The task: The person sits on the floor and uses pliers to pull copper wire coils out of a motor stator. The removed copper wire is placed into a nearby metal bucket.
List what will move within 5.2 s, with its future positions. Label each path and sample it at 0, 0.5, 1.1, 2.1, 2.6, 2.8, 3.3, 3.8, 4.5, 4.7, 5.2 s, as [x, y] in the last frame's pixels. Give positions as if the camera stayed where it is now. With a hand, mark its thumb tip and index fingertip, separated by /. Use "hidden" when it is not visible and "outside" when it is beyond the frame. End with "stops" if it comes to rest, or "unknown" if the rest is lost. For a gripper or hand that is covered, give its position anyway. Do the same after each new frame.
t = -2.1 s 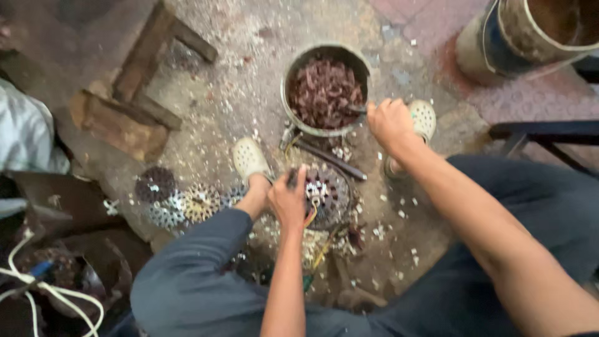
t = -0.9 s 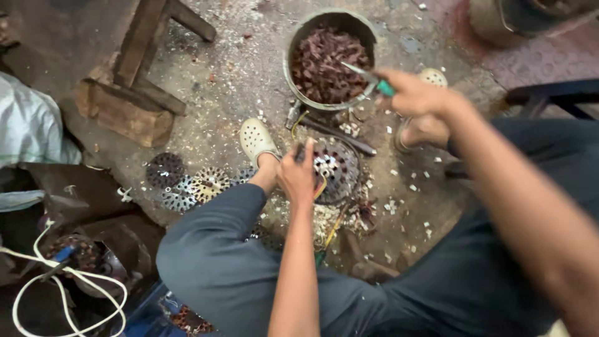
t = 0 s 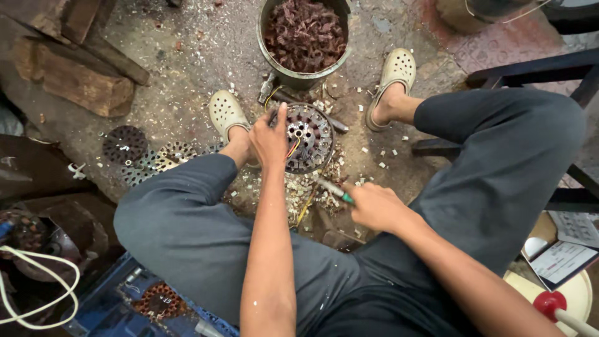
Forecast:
green-handled pliers: [341, 193] [336, 187] [338, 173] [351, 171] [358, 169] [348, 168] [339, 168] hidden hidden hidden [402, 136]
right hand: [351, 206]/[344, 187] [338, 205]/[336, 168] [350, 199]/[333, 163] [331, 173]/[339, 172] [373, 191]/[348, 158] [359, 189]/[339, 160] [346, 190]/[338, 164] [328, 170]/[330, 163] [344, 182]/[347, 179] [337, 182]/[342, 184] [385, 155]/[400, 118]

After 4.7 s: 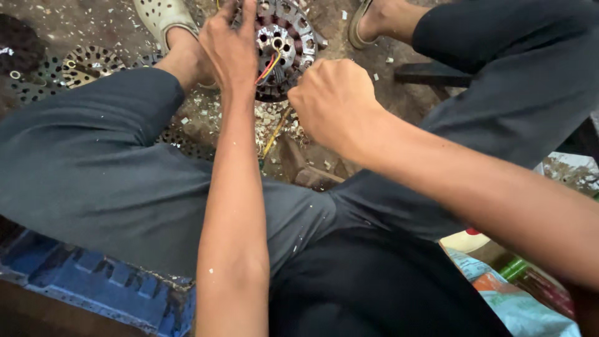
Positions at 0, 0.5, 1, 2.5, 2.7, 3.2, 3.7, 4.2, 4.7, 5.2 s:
green-handled pliers: hidden [420, 27] [319, 123] [314, 109] [322, 88] [306, 56] [305, 42] [297, 78] [314, 55] [301, 29]
round motor stator with copper coils: [278, 49] [277, 42] [270, 47] [274, 46] [275, 42] [266, 34] [265, 36] [265, 33] [270, 33] [265, 35]
bundle of red and yellow lead wires: [268, 67] [268, 67] [268, 67] [268, 67] [268, 67] [268, 67] [268, 67] [268, 67] [268, 67] [253, 45]
left hand: outside outside outside/[239, 12] [234, 1]/[228, 13] outside/[229, 12] outside outside outside outside outside
right hand: [313, 105]/[319, 108] [388, 60]/outside [321, 149]/[314, 109] [333, 135]/[315, 98] [342, 107]/[320, 73] [316, 78]/[321, 52] [316, 51]/[309, 11] [300, 74]/[295, 99] [337, 73]/[343, 53] [336, 39]/[305, 3]

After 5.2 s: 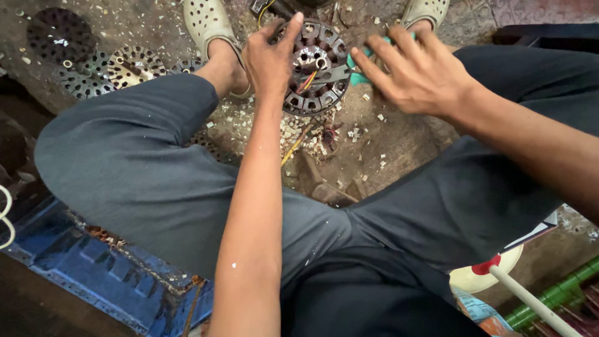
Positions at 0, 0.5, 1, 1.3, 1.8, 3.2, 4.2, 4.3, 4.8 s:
green-handled pliers: [350, 71] [337, 101] [337, 104] [344, 94] [325, 103] [315, 101] [307, 108] [307, 107] [327, 105]
bundle of red and yellow lead wires: [307, 81] [308, 73] [305, 74] [307, 74] [304, 67] [306, 57] [294, 62] stops
left hand: [301, 17]/[279, 19] [264, 5]/[276, 37] [268, 8]/[275, 36] [266, 9]/[275, 41] [263, 11]/[272, 41] [262, 14]/[275, 29] [261, 13]/[271, 47] [261, 13]/[271, 46] [259, 13]/[270, 33]
right hand: [380, 84]/[359, 51] [349, 93]/[333, 121] [338, 140]/[353, 100] [351, 123]/[357, 79] [341, 101]/[324, 119] [334, 113]/[313, 133] [302, 156]/[327, 97] [303, 159]/[331, 92] [343, 124]/[318, 120]

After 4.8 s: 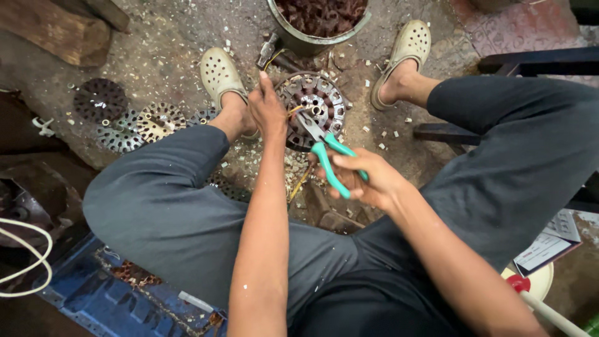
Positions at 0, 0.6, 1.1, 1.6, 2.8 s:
green-handled pliers: [323, 142] [374, 151] [378, 163] [454, 135] [356, 143]
bundle of red and yellow lead wires: [296, 110] [357, 110] [365, 119] [383, 151] hidden
left hand: [263, 73]/[273, 86] [351, 136]/[341, 98] [363, 122]/[371, 110] [382, 156]/[373, 143] [276, 75]/[268, 71]
right hand: [338, 157]/[317, 155] [388, 192]/[366, 157] [406, 203]/[385, 157] [448, 185]/[433, 138] [375, 172]/[364, 146]

